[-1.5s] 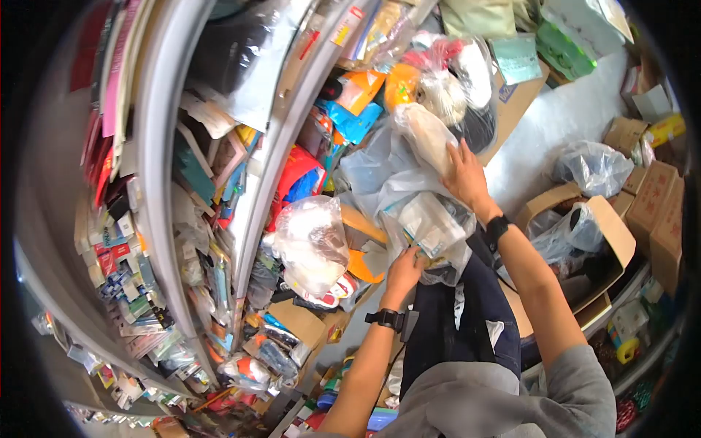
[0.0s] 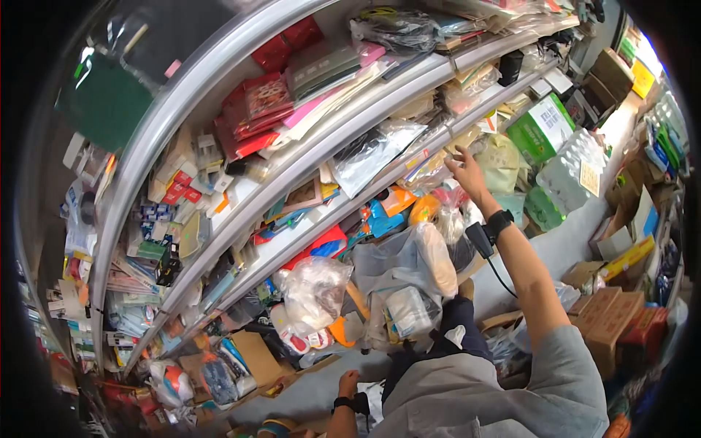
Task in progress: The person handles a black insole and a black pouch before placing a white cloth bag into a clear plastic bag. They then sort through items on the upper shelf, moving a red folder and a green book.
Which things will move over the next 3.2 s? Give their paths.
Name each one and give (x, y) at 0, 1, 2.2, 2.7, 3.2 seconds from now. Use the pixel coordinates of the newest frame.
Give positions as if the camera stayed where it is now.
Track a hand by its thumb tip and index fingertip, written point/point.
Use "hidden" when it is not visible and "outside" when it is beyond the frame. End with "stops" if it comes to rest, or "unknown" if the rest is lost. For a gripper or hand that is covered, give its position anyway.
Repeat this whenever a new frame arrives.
flat shiny plastic packet with black item: (372, 157) (372, 157) (383, 148) (389, 141) (395, 120)
left hand: (357, 371)/(359, 372) (413, 303)/(408, 301) (399, 113)/(391, 115) (414, 119)/(398, 115) (433, 199)/(420, 194)
right hand: (446, 161)/(457, 147) (459, 97)/(463, 84) (431, 103)/(428, 98) (437, 103)/(437, 96) (357, 69)/(344, 44)

